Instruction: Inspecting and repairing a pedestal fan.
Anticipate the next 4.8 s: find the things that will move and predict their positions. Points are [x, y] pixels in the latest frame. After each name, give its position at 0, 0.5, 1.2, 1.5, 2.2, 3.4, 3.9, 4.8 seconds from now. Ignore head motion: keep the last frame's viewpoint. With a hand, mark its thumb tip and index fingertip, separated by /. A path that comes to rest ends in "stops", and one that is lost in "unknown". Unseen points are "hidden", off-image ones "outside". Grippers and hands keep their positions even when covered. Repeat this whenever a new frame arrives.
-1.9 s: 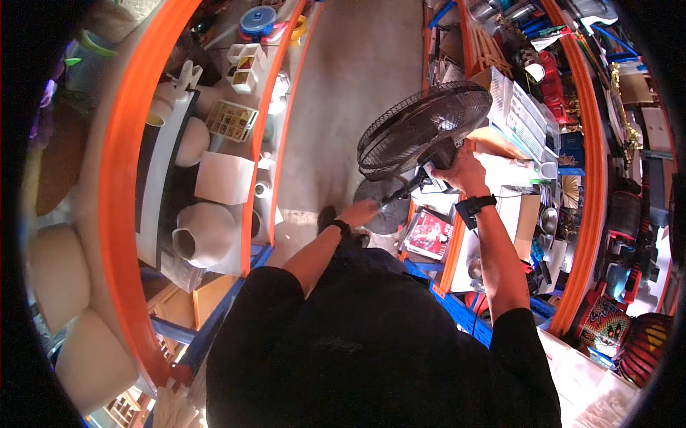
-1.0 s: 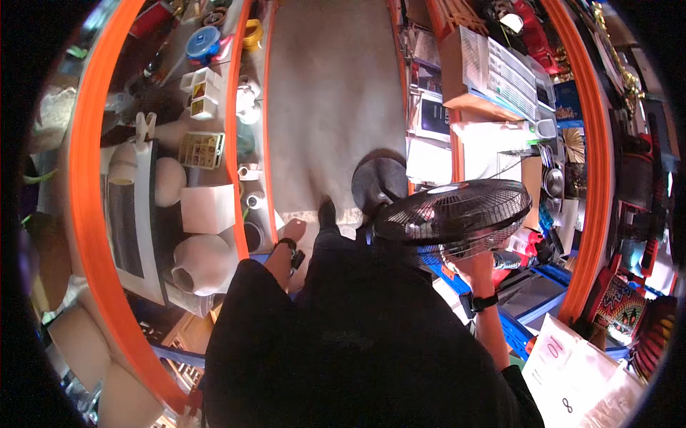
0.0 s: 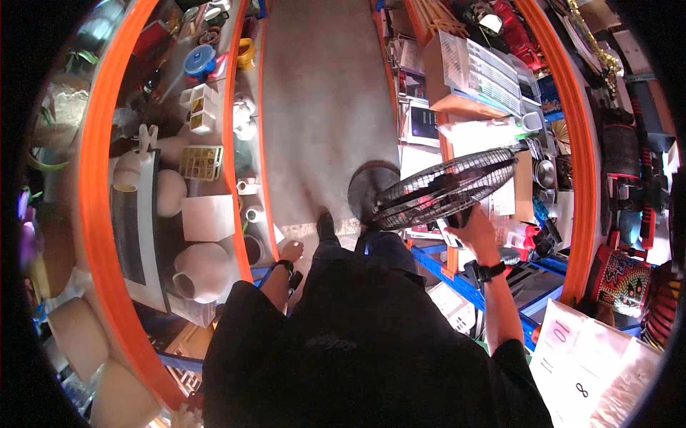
black pedestal fan: [442, 198] [452, 205] [460, 196] [453, 192] [440, 173] [469, 198] [482, 195] [470, 190]
left hand: [301, 253]/[300, 250] [297, 233]/[297, 237] [299, 236]/[299, 237] [300, 233]/[300, 234] [301, 233]/[301, 235] [298, 232]/[298, 237] [292, 244]/[290, 245] [306, 214]/[305, 217]
right hand: [447, 230]/[471, 207] [454, 238]/[485, 212] [466, 225]/[492, 200] [467, 222]/[483, 189] [459, 201]/[469, 160] [476, 229]/[496, 198] [488, 226]/[510, 199] [477, 232]/[498, 204]

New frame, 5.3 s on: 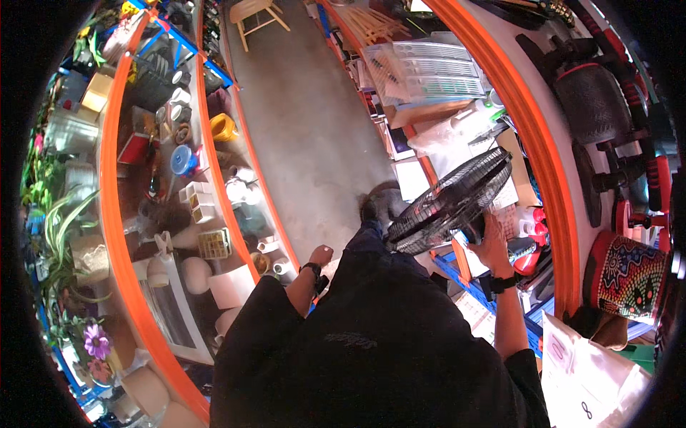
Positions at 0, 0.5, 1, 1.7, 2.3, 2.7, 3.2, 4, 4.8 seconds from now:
black pedestal fan: [452, 208] [419, 198] [407, 199] [380, 183] [407, 192] [419, 188] [430, 183] [457, 181] [404, 200]
left hand: [329, 255]/[329, 256] [325, 243]/[326, 246] [329, 270]/[328, 270] [324, 245]/[325, 246] [321, 281]/[321, 281] [308, 280]/[309, 279] [396, 239]/[397, 229] [450, 223]/[443, 211] [416, 234]/[411, 219]
right hand: [470, 244]/[485, 208] [446, 236]/[447, 195] [437, 236]/[441, 194] [398, 227]/[411, 183] [420, 231]/[437, 190] [423, 231]/[448, 195] [437, 224]/[465, 199] [441, 217]/[474, 205] [416, 243]/[434, 201]

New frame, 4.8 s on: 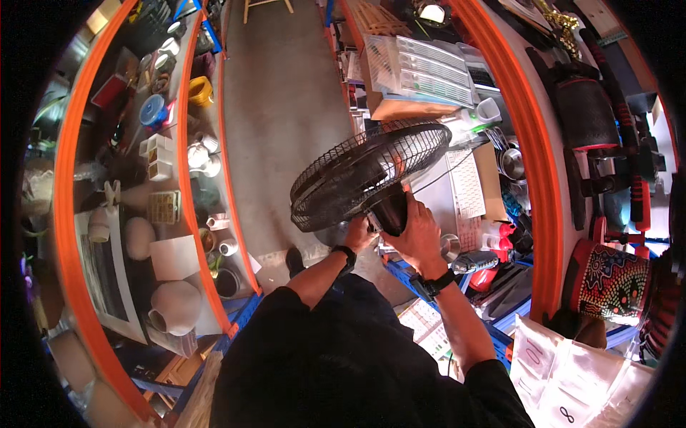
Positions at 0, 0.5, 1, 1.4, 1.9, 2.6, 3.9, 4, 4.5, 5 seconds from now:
black pedestal fan: [377, 189] [375, 196] [389, 188] [387, 185] [405, 197] [400, 189] [437, 176] [435, 173] [440, 171] [435, 188]
left hand: [380, 230]/[378, 213] [384, 230]/[375, 215] [389, 226]/[378, 211] [394, 227]/[387, 209] [404, 238]/[400, 219] [405, 232]/[390, 209] [395, 224]/[381, 218] [391, 224]/[378, 216] [420, 217]/[418, 202] [418, 230]/[419, 213]
right hand: [386, 233]/[412, 192] [386, 239]/[408, 194] [395, 232]/[418, 190] [403, 229]/[423, 186] [417, 239]/[439, 199] [417, 235]/[439, 190] [447, 216]/[470, 184] [445, 215]/[469, 183] [441, 210]/[468, 186] [436, 230]/[466, 206]

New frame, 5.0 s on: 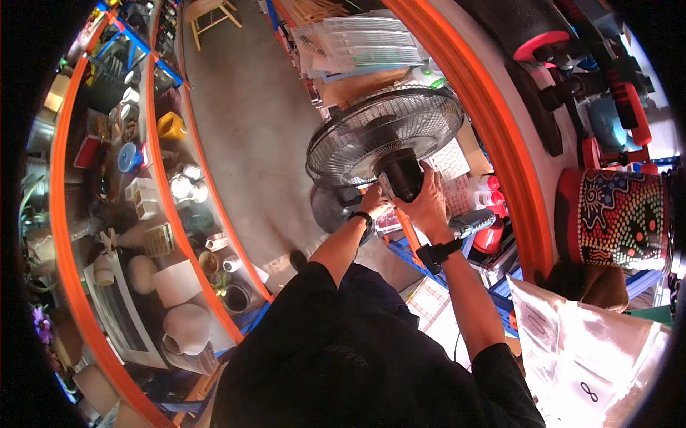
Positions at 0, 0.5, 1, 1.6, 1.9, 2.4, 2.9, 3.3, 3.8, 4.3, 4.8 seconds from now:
black pedestal fan: [393, 154] [369, 177] [352, 214] [356, 217] [338, 222] [302, 217] [320, 201] [315, 195] [307, 207] [319, 186] [313, 187]
left hand: [394, 202]/[391, 184] [376, 217]/[372, 203] [377, 239]/[371, 227] [386, 250]/[378, 238] [329, 283]/[325, 286] [327, 280]/[327, 281] [326, 282]/[325, 282] [322, 291]/[320, 294] [327, 286]/[325, 285] [359, 215]/[345, 210] [359, 215]/[342, 210]
right hand: [398, 198]/[425, 163] [377, 232]/[397, 193] [374, 265]/[375, 226] [395, 256]/[384, 216] [374, 251]/[369, 215] [341, 247]/[344, 203] [340, 225]/[345, 180] [349, 216]/[348, 175] [336, 229]/[338, 191] [336, 233]/[339, 190] [335, 229]/[345, 186]

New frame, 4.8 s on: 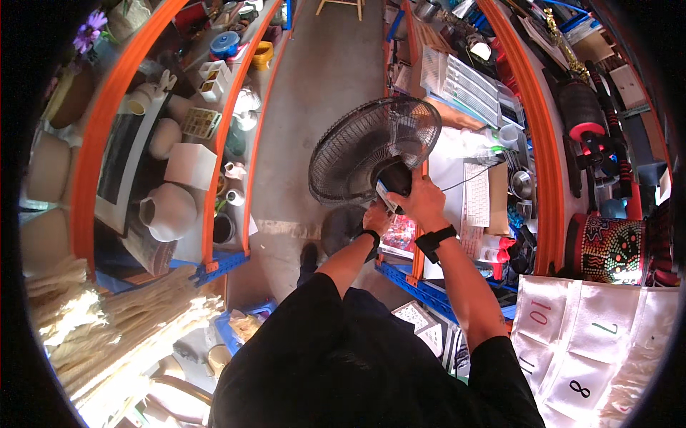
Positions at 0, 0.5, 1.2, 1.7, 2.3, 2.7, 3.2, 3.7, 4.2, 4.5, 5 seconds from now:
black pedestal fan: [385, 164] [391, 165] [394, 164] [399, 162] [402, 158] [401, 163] [409, 168] [402, 177] [398, 175] [403, 175] [413, 179]
right hand: [393, 197]/[421, 171] [403, 196]/[423, 171] [396, 196]/[422, 179] [399, 191]/[428, 183] [403, 185]/[432, 176] [403, 194]/[426, 182] [408, 206]/[430, 197] [401, 218]/[430, 197] [406, 213]/[427, 187] [410, 212]/[436, 184] [422, 213]/[446, 186]

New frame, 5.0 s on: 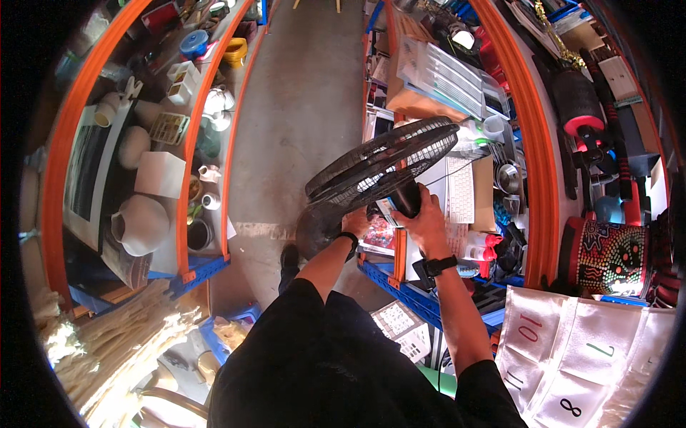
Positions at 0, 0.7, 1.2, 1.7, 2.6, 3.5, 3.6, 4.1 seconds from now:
black pedestal fan: [387, 175] [382, 174] [375, 165] [373, 155] [374, 155] [379, 170] [378, 175] [335, 218]
left hand: [378, 217]/[365, 201] [374, 218]/[368, 207] [376, 213]/[364, 199] [375, 208]/[362, 188] [376, 208]/[362, 191] [379, 215]/[371, 198] [378, 218]/[371, 202] [349, 253]/[346, 239]
right hand: [396, 214]/[423, 183] [384, 214]/[415, 185] [384, 203]/[412, 171] [390, 190]/[410, 159] [393, 182]/[410, 151] [403, 197]/[417, 165] [403, 204]/[418, 170] [364, 253]/[390, 217]

